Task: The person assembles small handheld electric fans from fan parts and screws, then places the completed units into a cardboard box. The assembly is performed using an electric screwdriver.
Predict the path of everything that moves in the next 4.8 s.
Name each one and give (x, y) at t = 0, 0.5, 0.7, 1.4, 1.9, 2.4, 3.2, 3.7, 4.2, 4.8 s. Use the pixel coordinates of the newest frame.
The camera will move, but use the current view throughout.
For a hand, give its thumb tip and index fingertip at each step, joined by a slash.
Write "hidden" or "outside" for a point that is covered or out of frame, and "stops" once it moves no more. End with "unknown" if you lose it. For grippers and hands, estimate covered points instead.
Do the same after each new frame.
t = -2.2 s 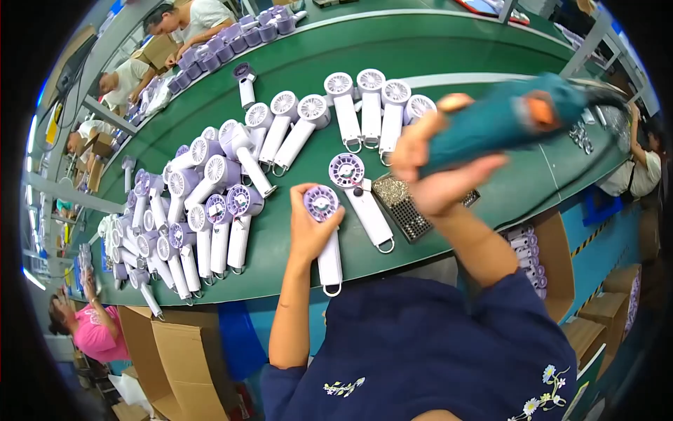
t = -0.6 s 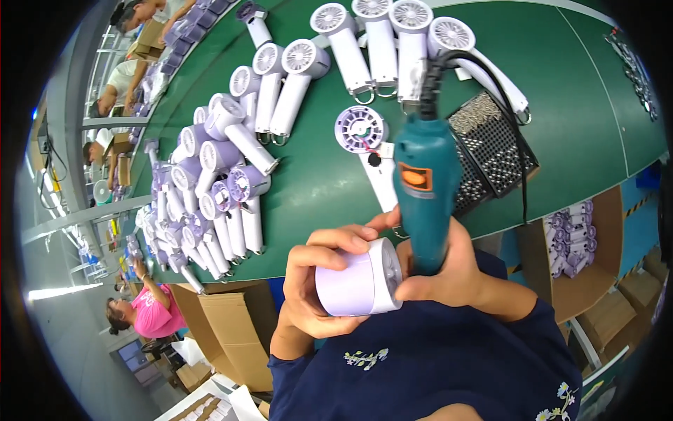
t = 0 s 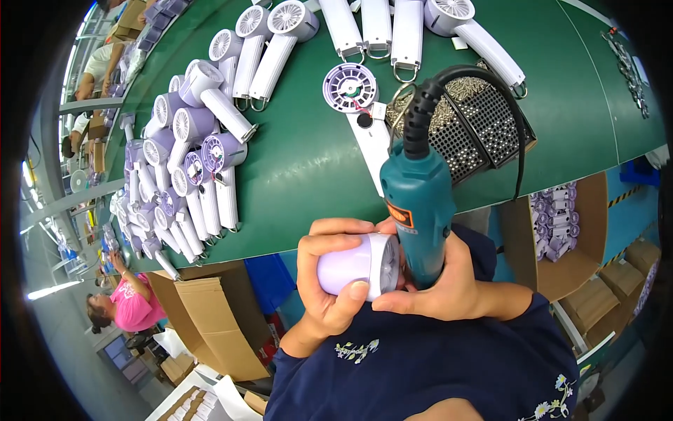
teal electric screwdriver: (419, 210) (456, 150) (540, 155) (296, 167) (278, 182) (304, 184) (326, 197) (314, 256) (367, 284) (280, 184)
white and purple handheld fan: (360, 268) (318, 229) (325, 194) (342, 185) (346, 187) (349, 182) (349, 183) (359, 180) (357, 184) (341, 183)
left hand: (369, 286)/(350, 238) (343, 249)/(302, 201) (342, 203)/(317, 163) (344, 210)/(328, 160) (348, 213)/(330, 161) (349, 203)/(341, 161) (360, 198)/(343, 153) (362, 201)/(345, 157) (365, 199)/(340, 155) (353, 200)/(335, 153)
right hand: (379, 307)/(383, 227) (468, 186)/(413, 166) (586, 223)/(452, 77) (338, 204)/(270, 122) (304, 189)/(273, 136) (327, 194)/(289, 141) (359, 254)/(301, 147) (330, 250)/(309, 226) (352, 253)/(359, 253) (330, 241)/(247, 118)

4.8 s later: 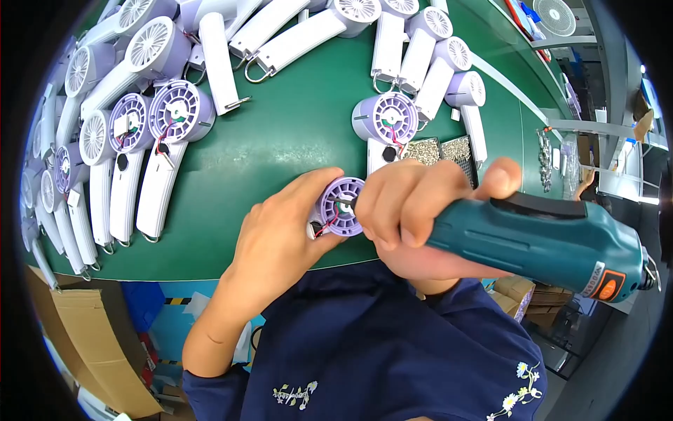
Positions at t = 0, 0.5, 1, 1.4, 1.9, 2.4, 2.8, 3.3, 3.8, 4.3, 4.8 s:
teal electric screwdriver: (520, 240) (486, 210) (474, 262) (452, 208) (604, 323) (480, 235) (391, 226) (538, 173) (517, 151) hidden hidden
white and purple handheld fan: (334, 210) (337, 212) (342, 234) (343, 212) (285, 205) (308, 286) (293, 284) (276, 215) (338, 123) (301, 142) (316, 148)
white and purple handheld fan: hidden hidden (457, 13) (457, 13) (457, 13) (457, 13) (457, 13) (457, 13) (457, 13) (485, 26) outside
left hand: (342, 231)/(339, 176) (340, 234)/(338, 178) (350, 241)/(343, 192) (350, 226)/(344, 177) (300, 229)/(304, 147) (316, 290)/(328, 235) (304, 308)/(287, 247) (263, 226)/(228, 132) (310, 132)/(311, 26) (272, 124)/(295, 75) (313, 126)/(343, 86)
right hand: (527, 279)/(504, 162) (512, 273)/(487, 157) (385, 264)/(393, 212) (444, 197)/(368, 164) (570, 302)/(576, 245) (438, 255)/(431, 211) (361, 243)/(390, 214) (513, 172)/(509, 178) (501, 160)/(507, 156) (471, 34)/(497, 28) outside

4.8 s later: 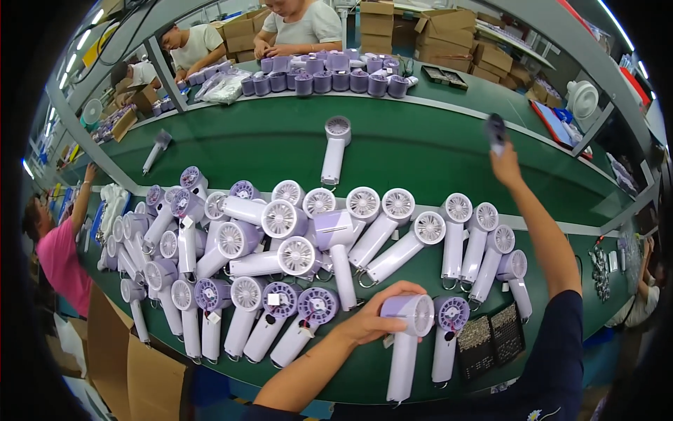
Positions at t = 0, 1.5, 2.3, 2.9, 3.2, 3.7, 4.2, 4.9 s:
white and purple handheld fan: (406, 335) (436, 368) outside outside outside outside outside outside
white and purple handheld fan: (496, 135) (546, 279) stops
white and purple handheld fan: (335, 147) (544, 253) (530, 273) stops
left hand: (405, 325)/(425, 291) (403, 345)/(425, 295) outside/(459, 405) outside/(427, 411) outside/(432, 408) outside outside outside
right hand: (493, 153)/(505, 135) (534, 274)/(545, 263) outside/(475, 404) outside/(448, 416) outside/(455, 406) outside outside outside

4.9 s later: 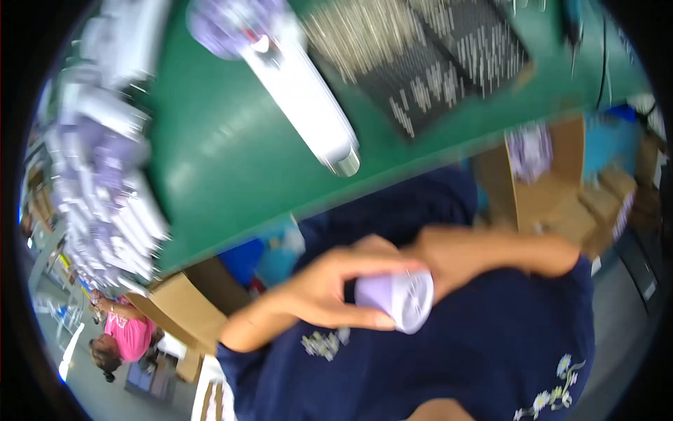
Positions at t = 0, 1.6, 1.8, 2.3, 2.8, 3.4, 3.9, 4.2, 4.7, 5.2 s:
white and purple handheld fan: (276, 68) (276, 68) (276, 68) (276, 68) (276, 68) (276, 68) (280, 57) (257, 62) (280, 90) (242, 109)
white and purple handheld fan: hidden hidden hidden (69, 106) (46, 147) (53, 189) (152, 167) (151, 158) (138, 181) (102, 206)
left hand: (391, 321)/(421, 263) (153, 293)/(180, 244) (60, 146)/(66, 127) (82, 115)/(76, 125) (70, 178)/(66, 163) (217, 159)/(159, 126) (258, 124)/(203, 111) (243, 148)/(205, 136) (259, 155)/(204, 140) (268, 126)/(163, 123)

